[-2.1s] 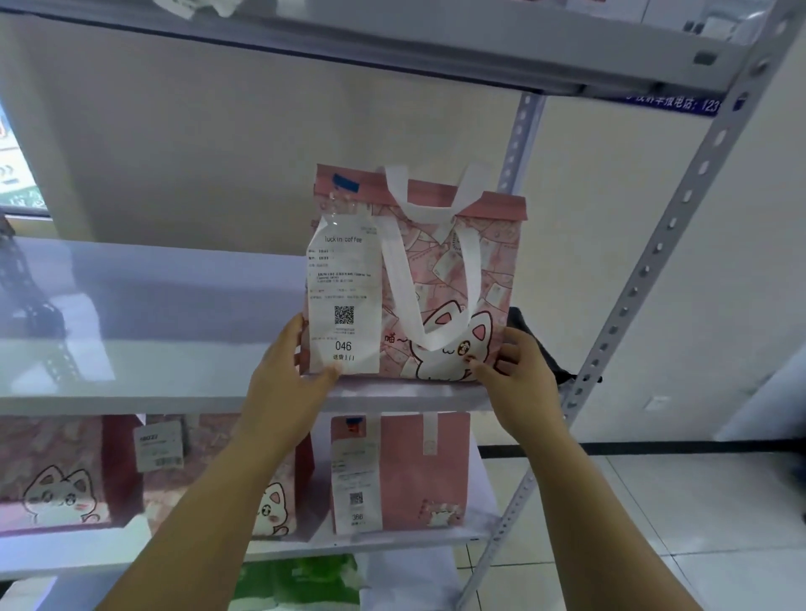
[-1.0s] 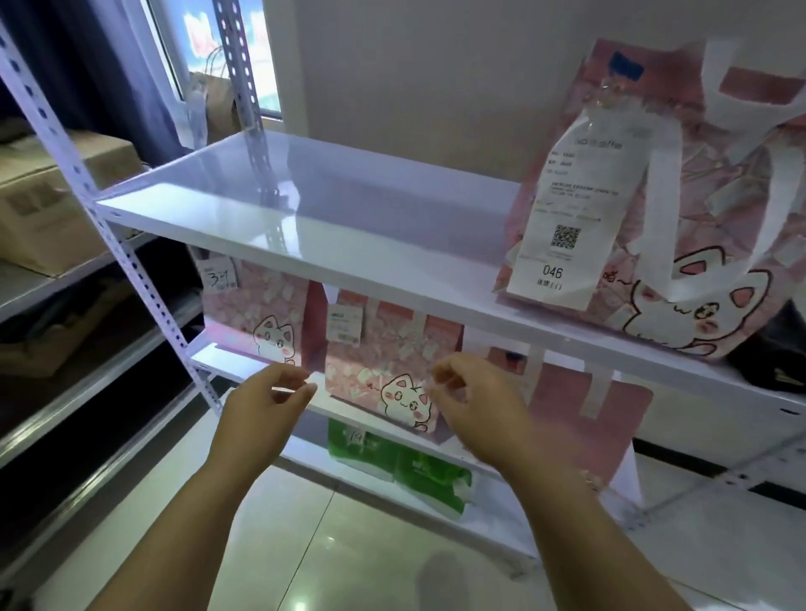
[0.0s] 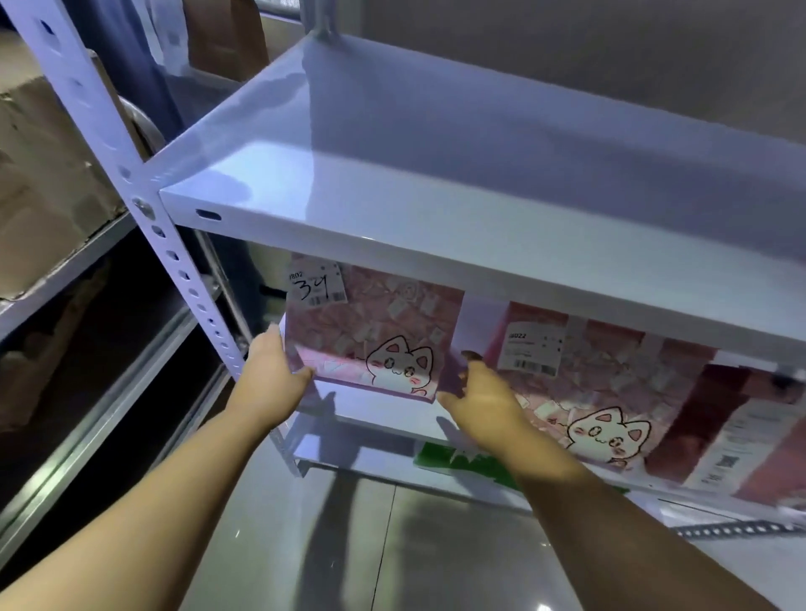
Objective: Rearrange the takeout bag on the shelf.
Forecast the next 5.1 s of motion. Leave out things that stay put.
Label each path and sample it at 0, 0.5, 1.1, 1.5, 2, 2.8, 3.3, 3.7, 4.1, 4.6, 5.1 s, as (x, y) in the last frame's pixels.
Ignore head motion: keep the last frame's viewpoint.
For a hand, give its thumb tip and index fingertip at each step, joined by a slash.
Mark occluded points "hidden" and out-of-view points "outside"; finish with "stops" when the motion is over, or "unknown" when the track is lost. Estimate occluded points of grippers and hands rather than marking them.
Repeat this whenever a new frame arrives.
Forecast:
pink cat bag with label 39: (371, 330) (381, 338) (372, 454) (414, 510) outside outside outside stops
left hand: (313, 367)/(295, 344) (288, 367)/(291, 350) (239, 502)/(229, 511) outside unknown
right hand: (439, 392)/(454, 366) (445, 386)/(455, 372) (479, 513)/(480, 513) outside unknown

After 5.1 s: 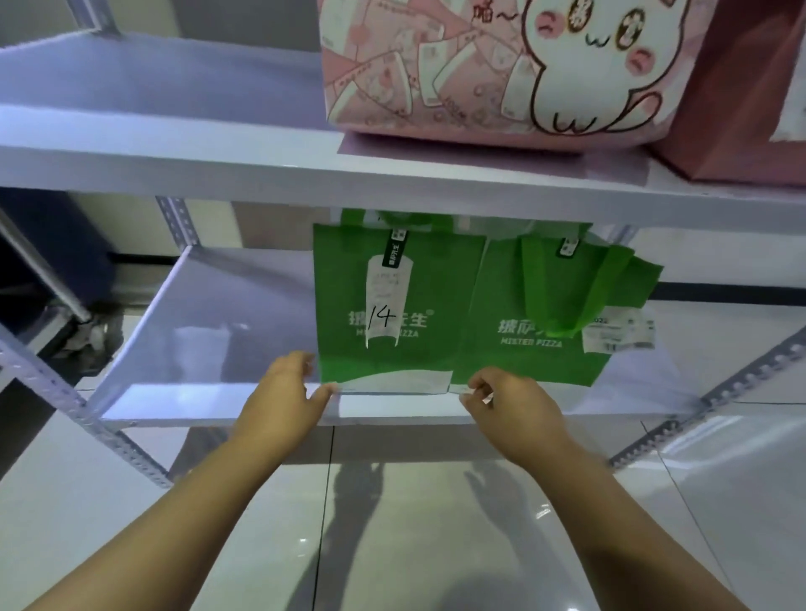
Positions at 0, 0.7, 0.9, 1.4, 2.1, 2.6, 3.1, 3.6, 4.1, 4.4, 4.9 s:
green Mister Pizza bag with label 14: (393, 309) (387, 320) (376, 333) (344, 379) hidden hidden hidden hidden hidden hidden hidden
left hand: (334, 383)/(314, 359) (317, 348)/(316, 349) (298, 361)/(299, 357) (259, 445)/(263, 414) unknown
right hand: (462, 389)/(466, 383) (445, 374)/(461, 364) (430, 375)/(445, 366) (430, 417)/(439, 428) outside unknown

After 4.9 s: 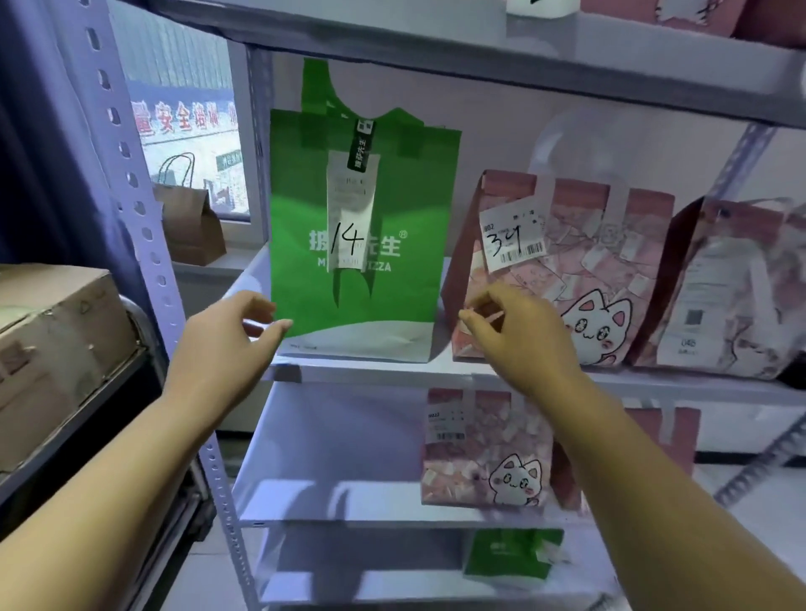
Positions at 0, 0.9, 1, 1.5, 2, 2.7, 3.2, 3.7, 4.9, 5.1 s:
plain pink bag with receipt 366: (655, 441) (655, 441) (655, 441) (655, 441) (638, 454) (700, 547) (499, 557) (338, 488) (332, 441) (332, 441)
left hand: (288, 319)/(278, 314) (558, 525)/(562, 530) (586, 544)/(590, 549) (620, 521)/(610, 509) (589, 479)/(578, 466) (626, 575)/(631, 571) outside/(435, 609) (257, 530)/(259, 514) (314, 522)/(308, 508) (358, 575)/(354, 563)
right hand: (462, 308)/(468, 308) (706, 527)/(712, 534) (727, 539)/(737, 546) (715, 517)/(718, 511) (687, 486)/(686, 470) (803, 584)/(792, 565) (608, 567)/(597, 553) (417, 495)/(414, 481) (428, 518)/(427, 506) (482, 564)/(481, 563)

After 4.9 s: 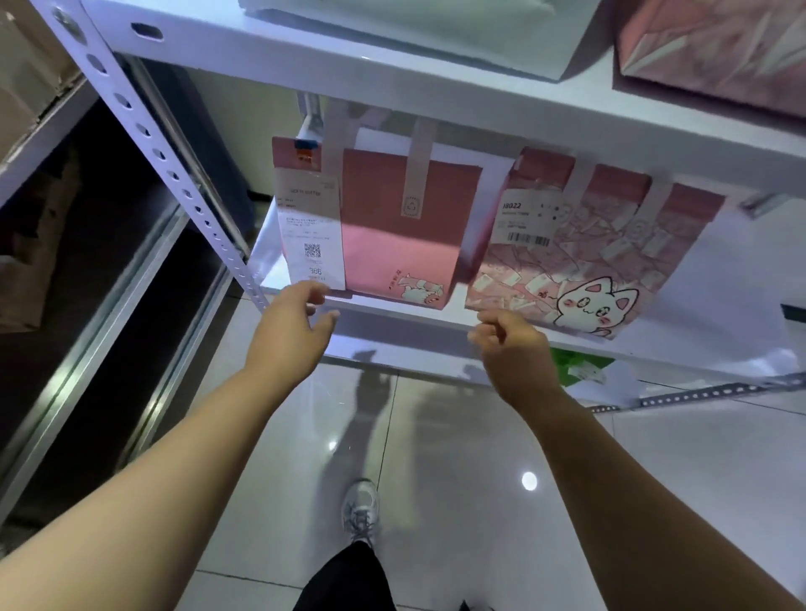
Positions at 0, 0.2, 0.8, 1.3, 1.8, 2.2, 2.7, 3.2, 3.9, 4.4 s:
green Mister Pizza bag with barcode label: (579, 368) (579, 368) (579, 368) (579, 368) (579, 368) (558, 392) (610, 478) (772, 525) (803, 401) (756, 341)
left hand: (333, 309)/(327, 291) (380, 370)/(377, 357) (533, 500)/(528, 491) (500, 416)/(501, 418) (497, 372)/(493, 347) (504, 390)/(507, 378) (535, 456)/(542, 450) (647, 489)/(652, 490) (695, 391)/(700, 408) (665, 336)/(645, 340)
right hand: (474, 331)/(475, 316) (530, 390)/(528, 387) (685, 513)/(681, 498) (599, 436)/(601, 430) (561, 392)/(577, 374) (569, 406)/(572, 410) (611, 478)/(608, 475) (759, 526)/(760, 519) outside (779, 366)/(774, 360)

